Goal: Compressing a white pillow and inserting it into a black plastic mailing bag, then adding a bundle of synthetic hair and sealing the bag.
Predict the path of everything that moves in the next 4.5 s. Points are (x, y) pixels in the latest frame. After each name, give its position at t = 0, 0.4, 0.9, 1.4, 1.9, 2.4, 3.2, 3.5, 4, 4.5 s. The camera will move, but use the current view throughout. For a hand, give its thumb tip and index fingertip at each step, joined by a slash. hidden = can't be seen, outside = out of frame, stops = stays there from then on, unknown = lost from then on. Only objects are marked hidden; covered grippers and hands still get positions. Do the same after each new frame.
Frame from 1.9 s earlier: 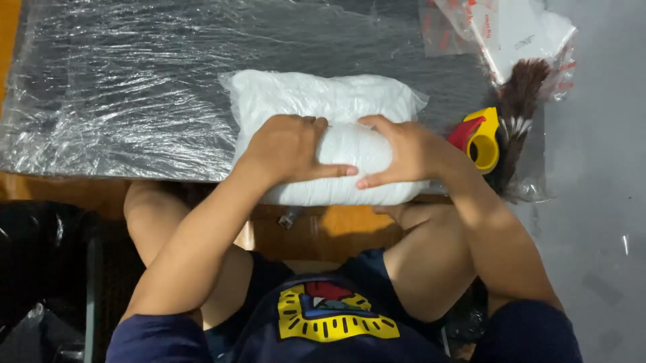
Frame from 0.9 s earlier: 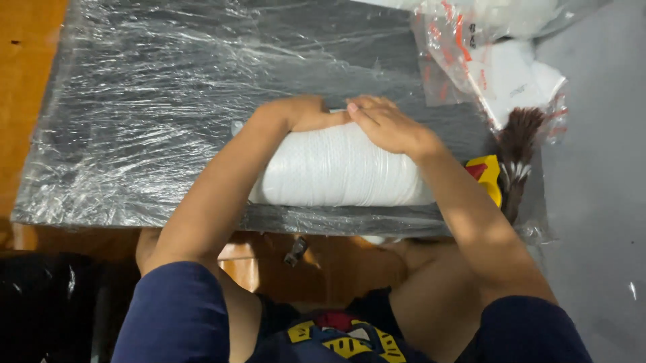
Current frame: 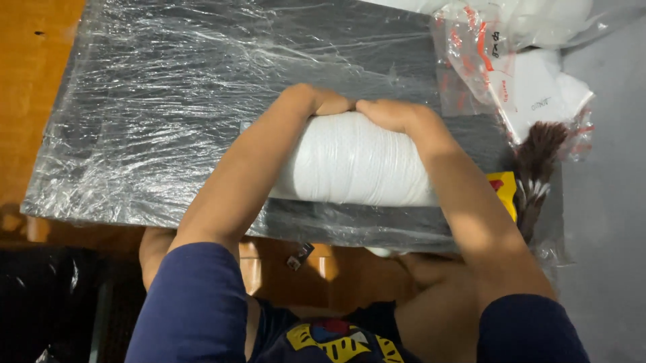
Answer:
white pillow in clear plastic: (348, 159) (350, 154) (349, 156) (350, 167) (353, 216) (356, 233) (355, 177) (350, 166) (345, 166) (355, 176)
left hand: (352, 103)/(335, 110) (352, 100)/(337, 106) (353, 103)/(342, 106) (355, 104)/(343, 115) (341, 284)/(346, 203) (337, 292)/(360, 218) (344, 209)/(359, 170) (340, 190)/(356, 166) (333, 211)/(366, 158) (335, 191)/(366, 173)
right hand: (349, 95)/(365, 111) (343, 96)/(364, 110) (341, 102)/(364, 115) (357, 118)/(358, 127) (358, 239)/(368, 210) (330, 291)/(365, 236) (370, 227)/(371, 160) (371, 207)/(363, 159) (361, 208)/(363, 163) (355, 224)/(361, 166)

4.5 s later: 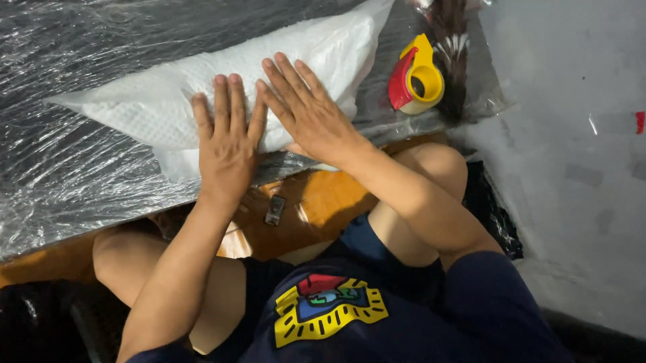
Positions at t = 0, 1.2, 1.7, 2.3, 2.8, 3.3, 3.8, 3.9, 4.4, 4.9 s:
white pillow in clear plastic: (257, 96) (249, 103) (250, 101) (231, 109) (232, 110) (241, 96) (239, 88) (237, 87) (244, 96) (248, 112)
red and yellow tape dispenser: (416, 78) (484, 39) outside (252, 62) (245, 64) (230, 85) (271, 147) (277, 172) (299, 205) (303, 204)
left hand: (244, 120)/(262, 85) (260, 132)/(273, 101) (267, 134)/(276, 101) (269, 129)/(269, 98) (253, 131)/(252, 98) (255, 118)/(247, 84) (247, 105)/(241, 68) (244, 100)/(240, 65) (243, 111)/(243, 80) (251, 130)/(248, 95)
right hand: (288, 149)/(255, 81) (503, 38)/(497, 51) outside (240, 18)/(243, 28) (230, 19)/(236, 35) (227, 51)/(226, 82) (286, 156)/(286, 153) (294, 194)/(299, 172) (315, 227)/(308, 216) (318, 227)/(311, 217)

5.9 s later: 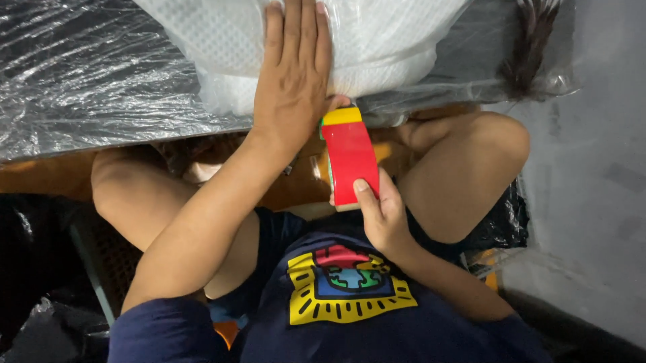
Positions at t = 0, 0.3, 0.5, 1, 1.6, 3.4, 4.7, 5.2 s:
white pillow in clear plastic: (315, 42) (316, 45) (316, 41) (315, 44) (316, 58) (309, 3) outside (327, 31)
red and yellow tape dispenser: (349, 156) (353, 159) (357, 161) (355, 159) (359, 145) (504, 34) stops
left hand: (348, 100)/(320, 5) (353, 104)/(318, 2) (354, 101)/outside (354, 96)/outside (355, 98)/(321, 18) (353, 49)/outside (359, 53)/outside (366, 107)/(340, 27)
right hand: (359, 181)/(348, 171) (364, 188)/(354, 182) (367, 195)/(356, 180) (367, 185)/(357, 173) (371, 151)/(359, 154) (387, 86)/(377, 88) (429, 31)/(419, 20) outside

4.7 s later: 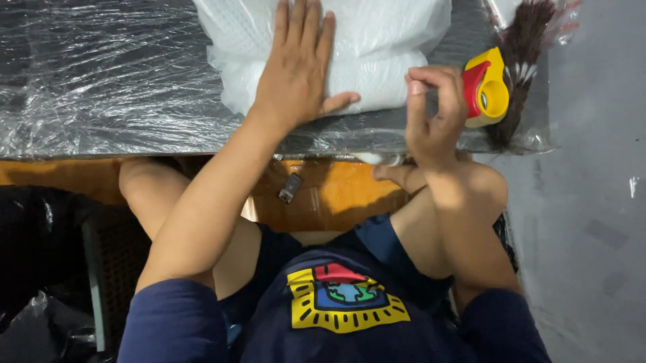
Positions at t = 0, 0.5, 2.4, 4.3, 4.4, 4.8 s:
white pillow in clear plastic: (325, 52) (339, 75) hidden hidden hidden hidden
left hand: (362, 96)/(330, 13) (365, 140)/(348, 74) unknown
right hand: (416, 83)/(410, 74) (338, 39)/(338, 20) (470, 179)/(465, 169) (433, 258)/(446, 250) (434, 257)/(443, 251) (499, 264)/(505, 260)

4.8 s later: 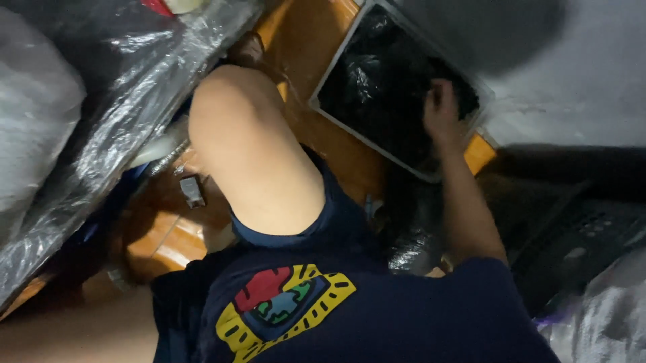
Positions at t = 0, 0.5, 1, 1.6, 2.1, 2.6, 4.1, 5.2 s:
black plastic mailing bag: (394, 86) (153, 42) outside outside outside outside outside outside
right hand: (430, 96)/(435, 85) (282, 55)/(266, 14) outside outside outside outside outside (7, 228)/outside

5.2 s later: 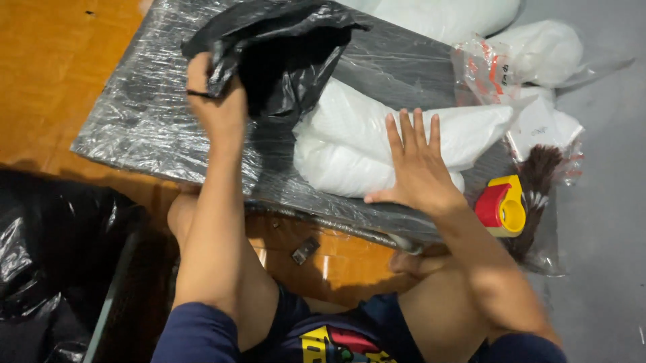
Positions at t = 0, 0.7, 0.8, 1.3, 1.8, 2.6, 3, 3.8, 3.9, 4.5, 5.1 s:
white pillow in clear plastic: (378, 143) (393, 188) (387, 206) (360, 253) (367, 248) (374, 197) (365, 201) (399, 165) (402, 164) (410, 180) (421, 185)
black plastic mailing bag: (283, 55) (301, 54) (310, 64) (316, 91) (286, 81) (307, 64) (315, 58) (392, 63) (397, 64) (433, 84) (477, 87)
left hand: (222, 71)/(225, 65) (241, 63)/(245, 54) (256, 70)/(258, 60) (266, 71)/(252, 80) (295, 92)/(300, 81) (295, 127)/(312, 103) (320, 135)/(312, 99) (378, 144)/(332, 83) (372, 150)/(350, 107) (395, 142)/(355, 69) (431, 163)/(377, 70)
right hand: (366, 202)/(389, 117) (422, 243)/(425, 148) (434, 264)/(425, 166) (438, 311)/(402, 210) (435, 293)/(399, 213) (404, 198)/(412, 154) (372, 192)/(405, 152) (366, 177)/(454, 133) (369, 171)/(457, 132) (373, 179)/(461, 162) (504, 155)/(522, 104)

